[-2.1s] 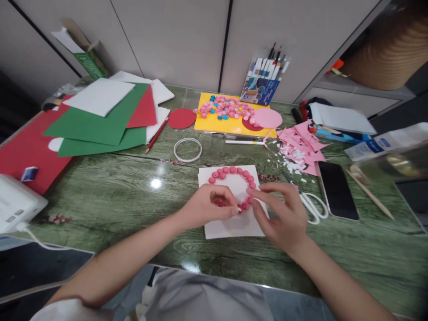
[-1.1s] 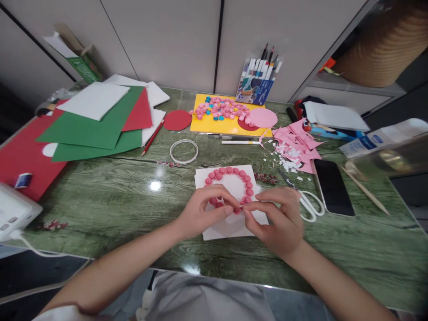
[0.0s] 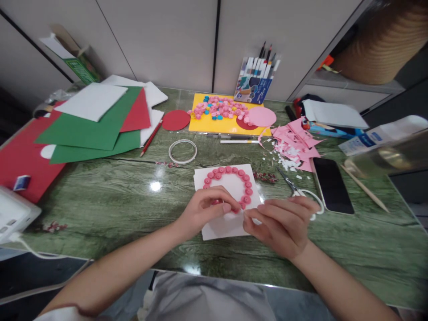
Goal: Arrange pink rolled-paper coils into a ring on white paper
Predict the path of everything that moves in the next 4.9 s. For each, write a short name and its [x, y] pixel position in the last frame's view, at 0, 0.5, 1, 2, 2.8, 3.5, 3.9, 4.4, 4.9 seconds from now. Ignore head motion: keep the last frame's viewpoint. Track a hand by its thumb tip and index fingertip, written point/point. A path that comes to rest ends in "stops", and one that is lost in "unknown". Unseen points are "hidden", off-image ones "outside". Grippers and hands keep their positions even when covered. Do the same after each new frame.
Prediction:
pink rolled-paper coil: hidden hidden hidden hidden [231, 189] [235, 194] [238, 197] stops
left hand: [234, 207]/[242, 209] [231, 204]/[239, 210] [221, 177]/[219, 178] [217, 110]/[218, 110] [233, 190]/[235, 188] [236, 197]/[235, 191] [240, 200]/[238, 195] stops
right hand: [244, 210]/[250, 215] [243, 213]/[250, 222] [245, 210]/[253, 215] [257, 197]/[266, 201] [251, 197]/[252, 201] [244, 198]/[244, 202] stops

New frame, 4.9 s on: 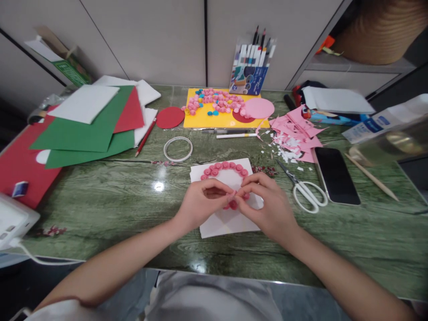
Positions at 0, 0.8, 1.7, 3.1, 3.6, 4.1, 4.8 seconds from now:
pink rolled-paper coil: [233, 193] [229, 191] [235, 231] [229, 190] [227, 189] [229, 192] [226, 190]
left hand: [236, 198]/[233, 194] [227, 191]/[229, 188] [239, 240]/[239, 228] [231, 194]/[233, 186] [231, 192]/[232, 186] [231, 195]/[235, 190] [229, 191]/[234, 187]
right hand: [238, 196]/[238, 198] [247, 186]/[244, 189] [244, 187]/[243, 188] [248, 200]/[247, 199] [245, 212]/[243, 211] [236, 224]/[233, 221] [239, 229]/[232, 229]

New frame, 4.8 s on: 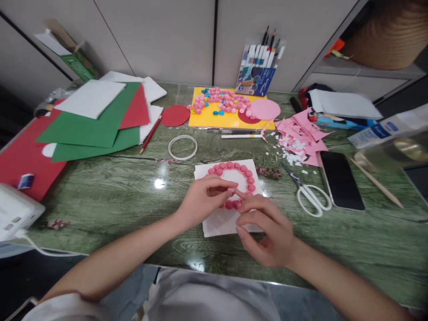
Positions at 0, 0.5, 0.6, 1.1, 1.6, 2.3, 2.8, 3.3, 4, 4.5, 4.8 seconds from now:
pink rolled-paper coil: [232, 190] [234, 192] [235, 192] [232, 189] [233, 189] [234, 191] [234, 191] [235, 192] [233, 190] [238, 198] [236, 194]
left hand: [235, 191]/[239, 187] [235, 195]/[240, 191] [235, 195]/[241, 191] [235, 194]/[238, 186] [236, 194]/[239, 186] [236, 194]/[240, 189] [236, 194]/[240, 188] [236, 195]/[240, 188] [237, 194]/[239, 187] [237, 200]/[244, 195] [236, 196]/[242, 192]
right hand: [244, 230]/[238, 229] [245, 230]/[240, 226] [242, 235]/[236, 233] [242, 233]/[236, 235] [243, 225]/[238, 227] [247, 215]/[239, 222] [247, 215]/[239, 222] [245, 216]/[237, 221] [242, 217]/[235, 222] [246, 203]/[244, 205] [245, 214]/[242, 220]

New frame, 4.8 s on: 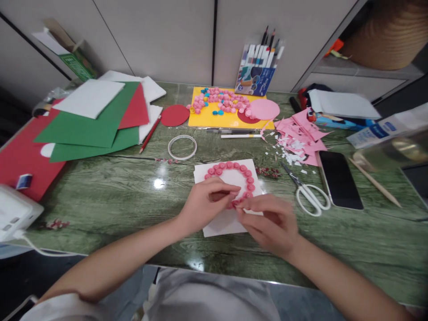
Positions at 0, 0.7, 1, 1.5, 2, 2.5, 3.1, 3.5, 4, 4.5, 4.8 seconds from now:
white paper with ring of pink coils: [231, 196] [231, 196] [231, 196] [231, 196] [234, 198] [251, 229] [250, 233] stops
pink rolled-paper coil: [235, 193] [228, 182] [237, 193] [244, 200] [256, 180] [248, 194] [239, 211] [239, 210] stops
left hand: [235, 196]/[241, 191] [226, 189]/[229, 188] [231, 202]/[237, 200] [235, 218]/[243, 220] [210, 172]/[218, 166] [222, 194]/[233, 192] [224, 201]/[231, 200] [228, 204]/[231, 201] stops
right hand: [245, 213]/[242, 220] [293, 153]/[290, 151] [250, 190]/[249, 192] [246, 199]/[247, 206] [257, 180]/[255, 185] [249, 198]/[250, 204] [245, 209]/[247, 217] stops

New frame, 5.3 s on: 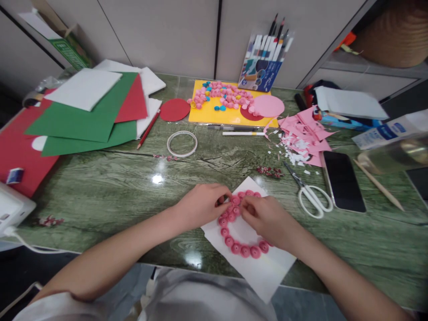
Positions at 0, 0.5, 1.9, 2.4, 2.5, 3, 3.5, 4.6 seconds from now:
thin white tape roll: [182, 144] [182, 144] [181, 145] [226, 173] [228, 178] [226, 178] [224, 178] [226, 188]
left hand: [230, 204]/[232, 200] [230, 204]/[232, 200] [191, 159]/[187, 154] [227, 184]/[225, 185] [233, 193]/[230, 192] [233, 195]/[231, 192] [234, 196]/[231, 195] [231, 198]/[226, 204]
right hand: [243, 208]/[245, 216] [244, 206]/[246, 214] [244, 191]/[256, 205] [249, 186]/[251, 190] [250, 187]/[247, 179] [246, 193]/[242, 189] [244, 196]/[242, 193] [240, 204]/[241, 204]

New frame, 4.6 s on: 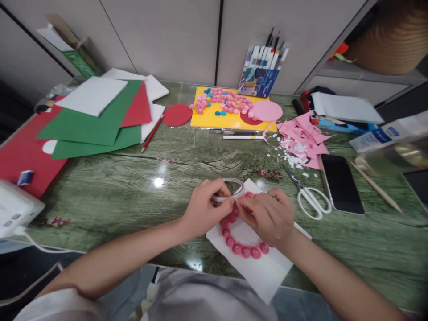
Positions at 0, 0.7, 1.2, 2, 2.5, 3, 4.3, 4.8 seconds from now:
thin white tape roll: [227, 189] [229, 194] [231, 199] [187, 143] [190, 150] stops
left hand: [231, 198]/[226, 204] [234, 199]/[228, 202] [237, 201]/[230, 206] [203, 160]/[200, 160] [207, 127]/[210, 120] unknown
right hand: [241, 204]/[241, 204] [239, 205]/[242, 205] [242, 207]/[244, 208] [262, 199]/[265, 204] [268, 195]/[274, 197] [275, 191]/[279, 193] [254, 190]/[245, 189] [253, 191]/[243, 188]

